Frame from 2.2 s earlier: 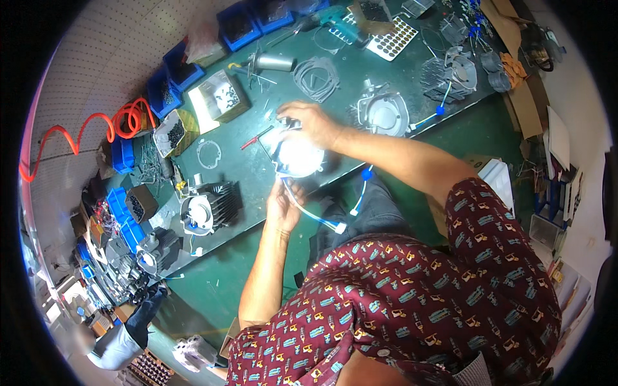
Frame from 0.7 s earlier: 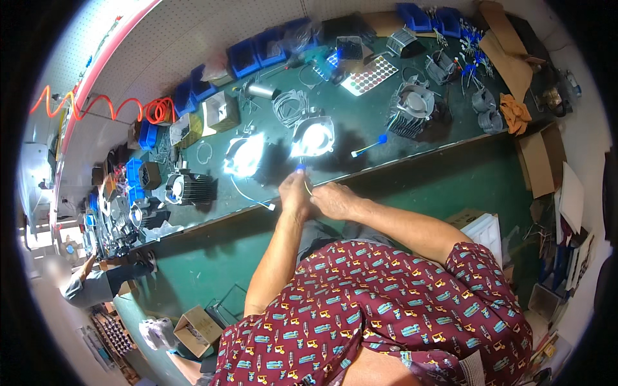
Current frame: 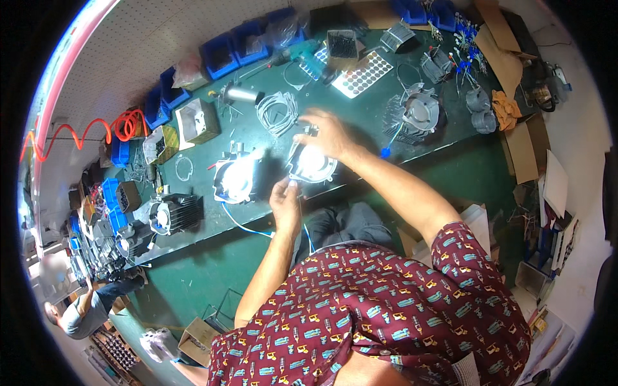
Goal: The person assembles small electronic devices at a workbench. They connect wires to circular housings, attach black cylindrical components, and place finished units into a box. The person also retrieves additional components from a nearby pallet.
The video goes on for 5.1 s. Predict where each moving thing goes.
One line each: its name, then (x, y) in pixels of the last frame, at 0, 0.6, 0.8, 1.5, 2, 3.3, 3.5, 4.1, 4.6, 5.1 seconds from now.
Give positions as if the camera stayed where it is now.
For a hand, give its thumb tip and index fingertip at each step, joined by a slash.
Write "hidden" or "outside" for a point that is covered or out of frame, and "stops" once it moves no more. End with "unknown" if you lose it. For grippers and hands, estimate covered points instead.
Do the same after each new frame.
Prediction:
left hand: (293, 181)/(293, 178) (291, 189)/(290, 186) (293, 195)/(282, 187) (296, 194)/(291, 192) (296, 198)/(290, 192) (299, 197)/(293, 203) (301, 196)/(301, 204) (294, 194)/(300, 197) (295, 195)/(292, 195) (340, 188)/(337, 188)
right hand: (299, 137)/(303, 117) (295, 147)/(298, 134) (294, 148)/(297, 134) (293, 150)/(295, 136) (294, 150)/(297, 136) (296, 151)/(298, 135) (296, 150)/(298, 135) (295, 149)/(298, 135) (294, 148)/(296, 134) (354, 181)/(363, 185)

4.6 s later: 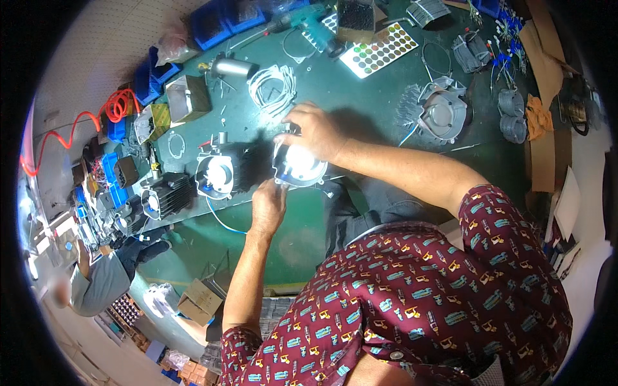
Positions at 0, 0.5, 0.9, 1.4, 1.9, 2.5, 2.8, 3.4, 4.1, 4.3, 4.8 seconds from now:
finned metal motor housing with wire lead: (440, 114) (440, 114) (437, 112) (436, 113) (434, 107) (429, 115) (435, 113) (430, 116) (425, 116) (419, 116) (406, 121)
left hand: (284, 186)/(281, 184) (326, 196)/(324, 194) (384, 153)/(372, 141) (387, 147)/(386, 155) (395, 111)/(393, 110) (382, 127)/(378, 129) (384, 126)/(382, 126) (381, 143)/(375, 132) (381, 141)/(377, 139) (378, 140)/(374, 140) (369, 145)/(369, 147)
right hand: (281, 139)/(285, 121) (349, 180)/(360, 184) (371, 156)/(365, 159) (392, 166)/(391, 169) (399, 171)/(404, 175) (418, 91)/(419, 77) (418, 92)/(417, 77) (412, 96)/(414, 80) (407, 97)/(409, 80) (404, 96)/(406, 79) (392, 100)/(396, 85)

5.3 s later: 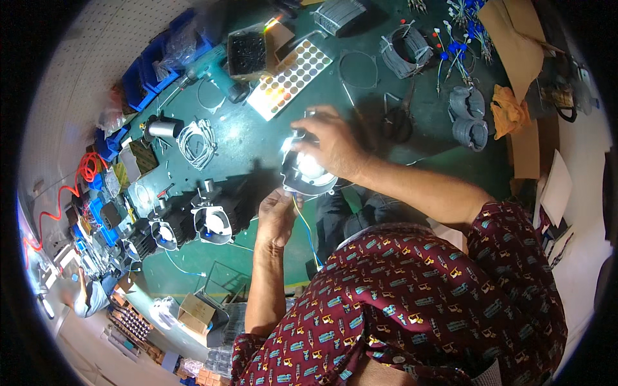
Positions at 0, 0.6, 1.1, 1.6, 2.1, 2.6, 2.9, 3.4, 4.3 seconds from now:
finned metal motor housing with wire lead: (310, 170) (315, 168) (320, 166) (327, 166) (326, 165) (329, 164) (328, 163) stops
thin gray ring gasket: (358, 69) (358, 69) (358, 69) (358, 69) (358, 69) (358, 69) (358, 69) (352, 70) (326, 151)
left hand: (290, 191)/(295, 191) (301, 193)/(295, 195) (300, 188)/(306, 193) (299, 189)/(308, 192) (304, 192)/(299, 193) (302, 183)/(312, 187) (301, 185)/(313, 188) (301, 210)/(309, 208) (266, 152)/(283, 146)
right hand: (297, 147)/(296, 126) (300, 148)/(301, 127) (305, 146)/(307, 124) (308, 148)/(310, 124) (308, 145)/(310, 123) (307, 143)/(305, 121) (300, 146)/(292, 123) (358, 94)/(356, 88) (374, 136)/(372, 122)

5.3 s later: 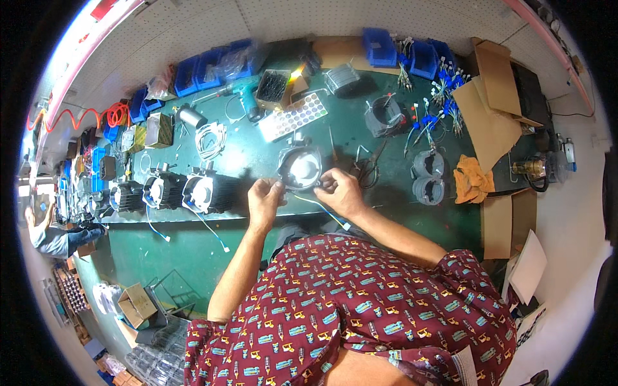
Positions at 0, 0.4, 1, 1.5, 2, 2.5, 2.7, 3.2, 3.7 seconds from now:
thin gray ring gasket: (237, 109) (237, 109) (237, 109) (241, 113) (242, 115) (221, 128) (229, 170) (215, 212) (214, 200)
left hand: (280, 183)/(279, 185) (283, 182)/(281, 184) (222, 146)/(222, 147) (235, 115)/(230, 114) (233, 111)/(228, 119) (201, 122)/(201, 125) (202, 159)/(202, 162) (202, 218)/(214, 222) (200, 201)/(201, 204)
right hand: (317, 190)/(325, 181) (317, 186)/(326, 183) (323, 186)/(332, 181) (375, 238)/(377, 241) (347, 240)/(351, 242) (314, 195)/(318, 194) (266, 175)/(265, 172) (235, 204)/(236, 197) (232, 214)/(237, 207)

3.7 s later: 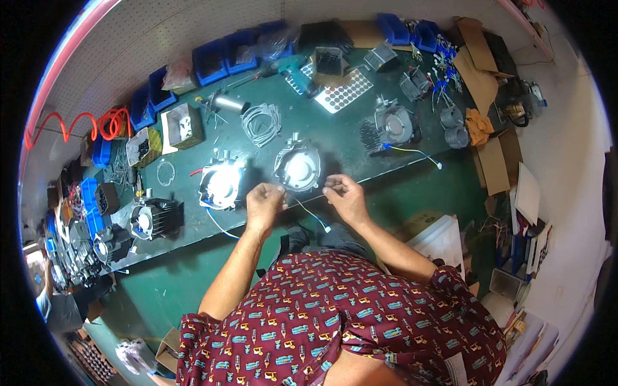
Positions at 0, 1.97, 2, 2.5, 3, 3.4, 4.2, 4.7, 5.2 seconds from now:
thin gray ring gasket: hidden hidden hidden hidden hidden (266, 120) (241, 187) (204, 200) (220, 194)
thin gray ring gasket: hidden hidden hidden hidden hidden hidden (265, 157) (271, 193) hidden
thin gray ring gasket: hidden hidden hidden hidden hidden hidden (265, 157) (271, 193) hidden
left hand: (281, 186)/(280, 190) (271, 123)/(263, 121) (270, 122)/(262, 121) (263, 124)/(258, 127) (270, 129)/(263, 125) (260, 117)/(256, 124) (224, 193)/(233, 188) (188, 199)/(197, 198) (202, 196)/(203, 195)
right hand: (325, 189)/(327, 181) (340, 200)/(345, 198) (340, 199)/(345, 197) (352, 200)/(355, 199) (356, 199)/(359, 198) (357, 191)/(358, 191) (271, 163)/(272, 148) (282, 186)/(281, 171) (257, 202)/(257, 194)

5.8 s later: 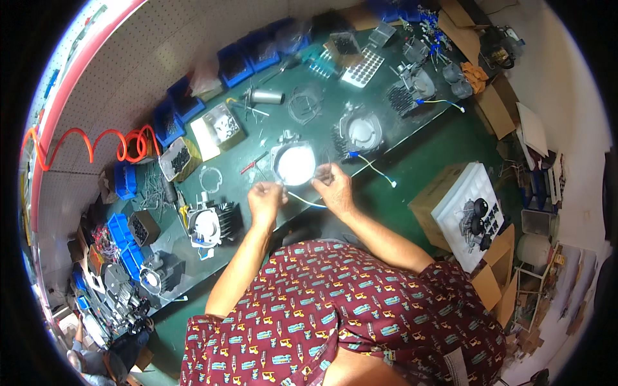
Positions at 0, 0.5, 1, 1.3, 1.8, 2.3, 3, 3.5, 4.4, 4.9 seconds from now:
thin gray ring gasket: hidden hidden (346, 193) (327, 220) (231, 276) (196, 241) (205, 230) stops
thin gray ring gasket: hidden hidden (353, 182) (332, 203) (273, 243) hidden hidden hidden (271, 252) (210, 296)
left hand: (279, 181)/(277, 186) (279, 181)/(275, 185) (305, 193)/(309, 188) (294, 219)/(296, 215) (223, 262)/(227, 260) (182, 236)/(181, 239) (209, 235)/(205, 236) (208, 229)/(205, 229) (217, 275)/(223, 271) (193, 301)/(199, 300)
right hand: (313, 180)/(318, 171) (326, 169)/(330, 165) (374, 179)/(372, 177) (353, 195)/(349, 193) (288, 245)/(268, 220) (241, 236)/(246, 223) (234, 235)/(239, 228) (233, 235)/(236, 225) (298, 252)/(298, 236) (224, 290)/(212, 283)

